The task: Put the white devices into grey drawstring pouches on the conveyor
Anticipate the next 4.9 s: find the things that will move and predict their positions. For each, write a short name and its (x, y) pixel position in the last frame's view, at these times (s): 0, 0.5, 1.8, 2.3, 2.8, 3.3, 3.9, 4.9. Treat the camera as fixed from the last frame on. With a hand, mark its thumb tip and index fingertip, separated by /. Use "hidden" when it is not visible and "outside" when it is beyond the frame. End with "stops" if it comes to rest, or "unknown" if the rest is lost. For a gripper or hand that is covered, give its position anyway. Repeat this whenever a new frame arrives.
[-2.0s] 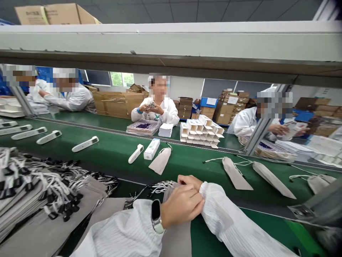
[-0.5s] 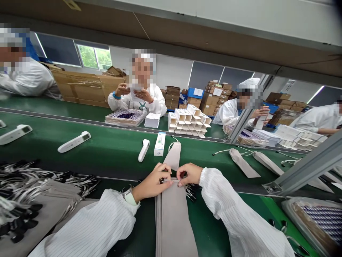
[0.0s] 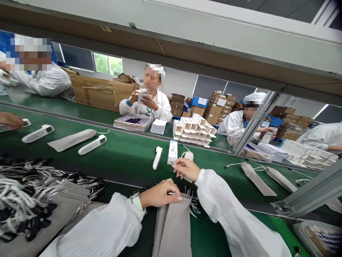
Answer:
white handheld thermometer: (92, 145) (92, 145) (92, 145) (92, 145) (92, 145) (92, 145) (158, 159) hidden
grey drawstring pouch: (175, 228) (174, 230) (210, 238) (202, 167) (275, 186) stops
grey drawstring pouch: hidden hidden hidden (180, 231) (180, 238) (175, 231) (171, 226) (181, 219)
left hand: (182, 198)/(181, 202) (183, 198)/(179, 199) (184, 182)/(172, 205) (180, 193)/(181, 193) (175, 194)/(178, 197) (179, 204)/(167, 205) (176, 200)/(172, 200) (183, 181)/(177, 188)

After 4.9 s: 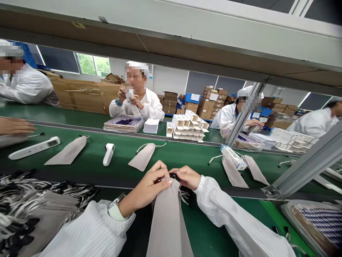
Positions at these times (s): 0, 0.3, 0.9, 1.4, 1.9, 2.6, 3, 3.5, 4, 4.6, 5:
white handheld thermometer: (108, 154) (108, 154) (108, 154) (108, 154) (108, 154) (137, 161) (146, 150) (157, 154) (158, 171) hidden hidden
grey drawstring pouch: (167, 218) (162, 217) (182, 207) (196, 161) (198, 169) (257, 171) stops
grey drawstring pouch: hidden hidden (174, 228) (174, 228) (174, 228) (159, 229) (162, 216) (167, 210) (156, 215) (159, 215) (166, 222)
left hand: (172, 179)/(167, 187) (170, 174)/(167, 181) (167, 183)/(151, 201) (169, 176)/(171, 176) (160, 204)/(169, 205) (168, 201)/(165, 204) (174, 189)/(161, 195) (169, 175)/(160, 179) (166, 171)/(158, 177) (163, 178)/(151, 194) (157, 162)/(160, 177)
right hand: (177, 173)/(173, 182) (176, 165)/(166, 183) (196, 150)/(195, 159) (186, 157)/(189, 154) (195, 161)/(198, 152) (147, 163)/(152, 157) (172, 150)/(175, 138) (165, 162)/(170, 142) (167, 155)/(160, 169) (181, 152)/(182, 160) (156, 204)/(148, 186)

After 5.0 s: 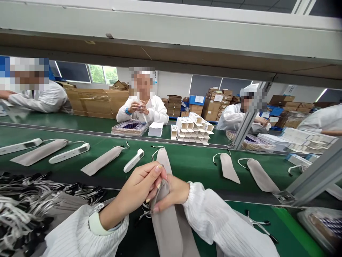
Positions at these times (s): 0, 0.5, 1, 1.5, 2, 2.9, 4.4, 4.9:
white handheld thermometer: (134, 161) (134, 161) (134, 161) (151, 160) hidden hidden hidden hidden
grey drawstring pouch: (167, 221) (199, 167) (261, 176) stops
grey drawstring pouch: (164, 158) (164, 158) (174, 166) (188, 155) stops
grey drawstring pouch: hidden (178, 227) (178, 227) (175, 221) (183, 211) (177, 191) (210, 157) (233, 175)
grey drawstring pouch: hidden hidden hidden hidden hidden (170, 208) (164, 212) (166, 209)
left hand: (161, 164)/(165, 179) (172, 204)/(174, 196) (157, 206)/(170, 204) (172, 197)/(167, 199) (169, 171)/(166, 177) (161, 160)/(156, 176) (164, 189)/(162, 177) (165, 181)/(165, 179)
right hand: (161, 206)/(153, 188) (198, 155)/(204, 151) (170, 158)/(172, 152) (162, 156)/(165, 150) (171, 151)/(170, 152) (167, 180)/(160, 172) (197, 159)/(201, 151) (168, 185)/(169, 177)

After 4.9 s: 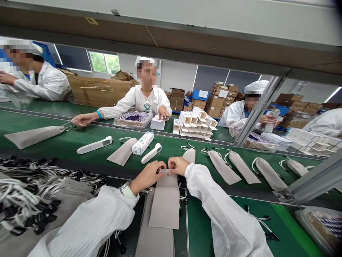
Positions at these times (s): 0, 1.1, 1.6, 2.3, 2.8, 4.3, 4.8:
white handheld thermometer: (151, 153) (169, 156) (181, 144) (172, 146) hidden hidden hidden
white handheld thermometer: (95, 145) (95, 145) (95, 145) (95, 145) (95, 145) (164, 155) (176, 152)
grey drawstring pouch: (166, 200) (170, 226) (174, 211) (170, 193) (151, 177) (227, 171) (227, 171)
grey drawstring pouch: (155, 241) (155, 241) (155, 241) (155, 241) (155, 241) (157, 228) (156, 231)
left hand: (166, 173)/(166, 171) (181, 194)/(178, 202) (177, 173)/(175, 181) (168, 160)/(169, 166) (158, 149)/(159, 149) (158, 199)/(163, 194) (161, 205)/(151, 200)
right hand: (169, 177)/(170, 170) (166, 157)/(169, 154) (177, 145)/(185, 135) (176, 141)/(174, 139) (177, 141)/(173, 140) (162, 162)/(161, 155) (172, 157)/(173, 159)

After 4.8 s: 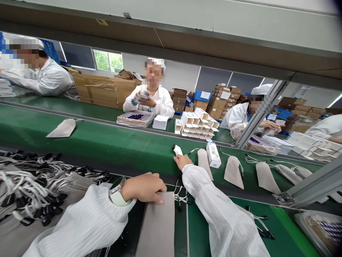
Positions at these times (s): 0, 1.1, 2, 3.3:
white handheld thermometer: (178, 151) (175, 143) hidden hidden
grey drawstring pouch: (158, 227) (169, 196) (170, 191) (196, 150)
left hand: (163, 202)/(154, 197) (170, 155)/(167, 158) (177, 173)/(163, 191) (173, 205)/(175, 194)
right hand: (174, 156)/(174, 158) (177, 140)/(176, 141) (196, 139)/(192, 142) (189, 147)/(191, 138)

